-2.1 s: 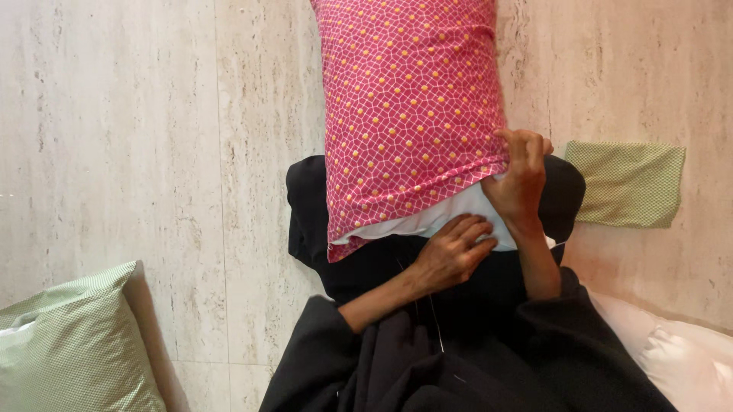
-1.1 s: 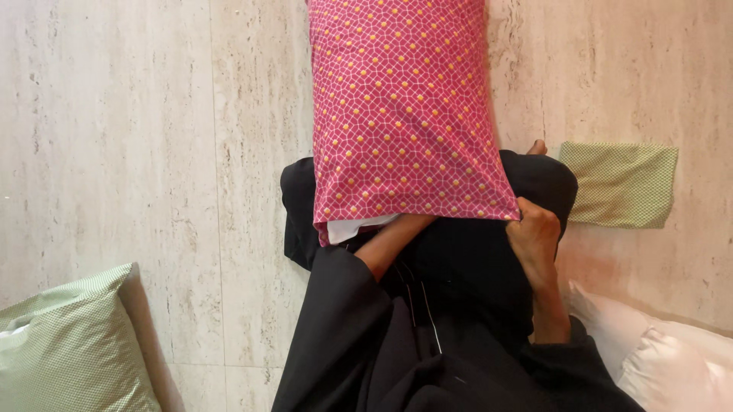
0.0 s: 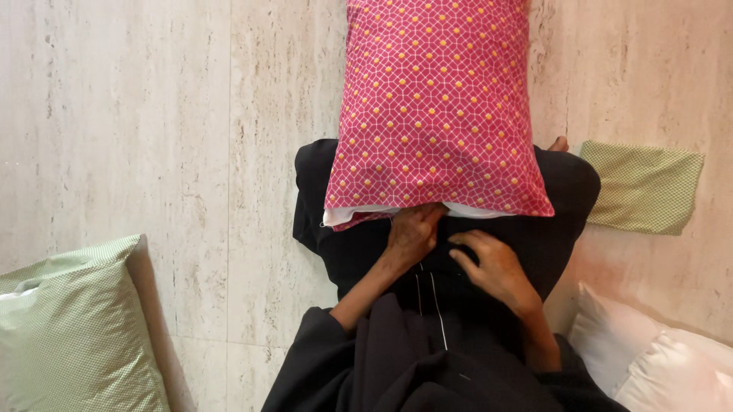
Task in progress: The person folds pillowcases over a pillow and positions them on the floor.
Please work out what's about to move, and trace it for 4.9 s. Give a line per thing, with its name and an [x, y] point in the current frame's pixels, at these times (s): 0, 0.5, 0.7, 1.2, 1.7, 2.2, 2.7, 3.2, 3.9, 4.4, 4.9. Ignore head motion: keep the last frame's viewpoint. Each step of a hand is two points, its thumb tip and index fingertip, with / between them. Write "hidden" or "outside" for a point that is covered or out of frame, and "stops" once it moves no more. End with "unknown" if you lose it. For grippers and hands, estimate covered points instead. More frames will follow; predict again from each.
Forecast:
pillow in pink patterned pillowcase: [438, 97] [438, 92] [439, 94] [445, 98] [448, 104] [442, 110] [437, 112] [441, 104] [443, 107] [448, 103] [448, 102]
left hand: [438, 226]/[448, 211] [431, 205]/[421, 199] [433, 231]/[429, 220] [374, 227]/[359, 206] [371, 247]/[348, 228] [361, 253]/[348, 234] [357, 224]/[352, 208] [357, 202]/[350, 182] [369, 198]/[364, 188] [376, 196]/[349, 153] [354, 172]/[349, 161]
right hand: [458, 247]/[460, 235] [434, 229]/[439, 200] [437, 218]/[439, 202] [489, 238]/[510, 218] [552, 237]/[571, 222] [546, 256]/[570, 225] [556, 221]/[570, 205] [599, 165]/[604, 138] [559, 177]/[567, 174] [551, 164]/[575, 146] [590, 167]/[583, 161]

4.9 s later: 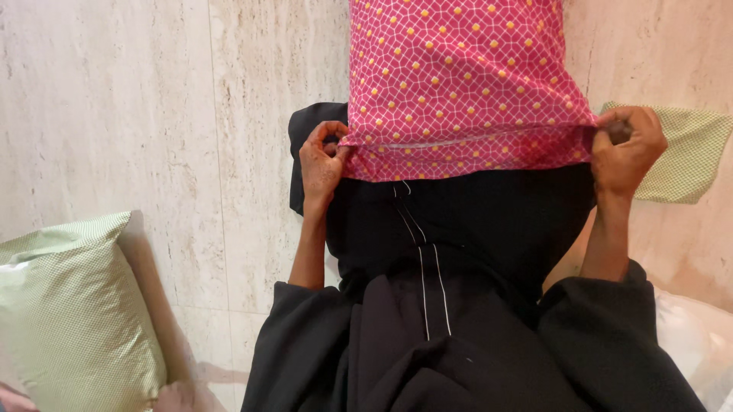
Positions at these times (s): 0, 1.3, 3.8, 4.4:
pillow in pink patterned pillowcase: [458, 59] [462, 49] [202, 305] [202, 305]
white pillow: hidden hidden outside [666, 261]
left hand: [351, 142]/[345, 130] [353, 171]/[340, 133] [404, 222]/[396, 217] [382, 181]/[367, 158]
right hand: [609, 134]/[603, 128] [611, 150]/[615, 135] outside outside

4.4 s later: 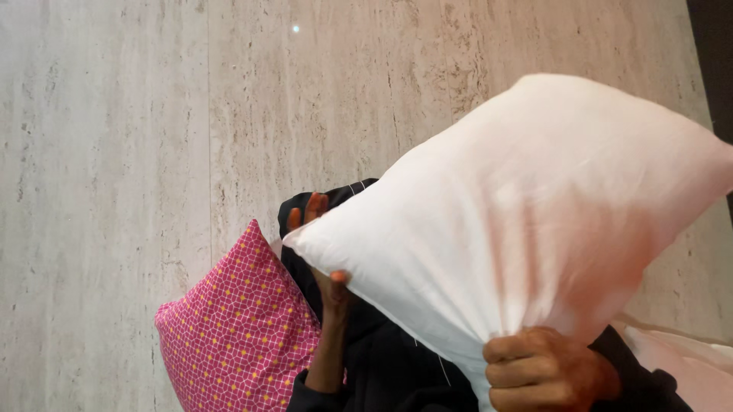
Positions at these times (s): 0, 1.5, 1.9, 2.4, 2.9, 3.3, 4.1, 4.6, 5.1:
white pillow: [521, 217] [401, 204] [412, 209] [414, 196] stops
green checked pillowcase: hidden [480, 129] [418, 184] [427, 188] [475, 175] [456, 173] [434, 200] [531, 83] [485, 151]
left hand: [356, 240]/[343, 227] [367, 242]/[324, 209] [386, 261]/[359, 236] [346, 241]/[336, 216] [407, 133]/[402, 128] [417, 184]/[413, 149] [400, 198]/[398, 190] [378, 141]/[372, 146] [386, 211]/[391, 181]
right hand: [501, 411]/[527, 393] [478, 191]/[487, 174] [423, 248]/[419, 219] [444, 246]/[440, 228] [489, 206]/[491, 202] [434, 238]/[482, 182] [470, 211]/[477, 160] [498, 148]/[502, 148] [513, 152]/[509, 126]

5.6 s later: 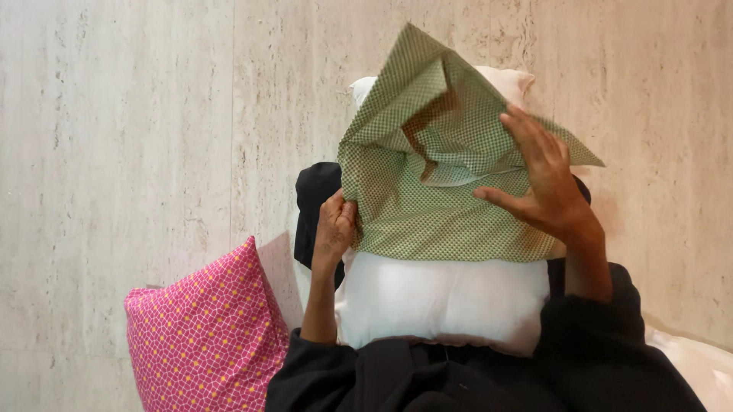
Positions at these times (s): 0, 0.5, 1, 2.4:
green checked pillowcase: [447, 166] [452, 173] [450, 93] [471, 102]
left hand: [349, 199]/[358, 200] [350, 198]/[349, 173] [360, 194]/[349, 165] [306, 97]/[339, 62]
right hand: [477, 200]/[506, 120] [502, 146]/[507, 138] [486, 195]/[455, 189] [658, 21]/[665, 36]

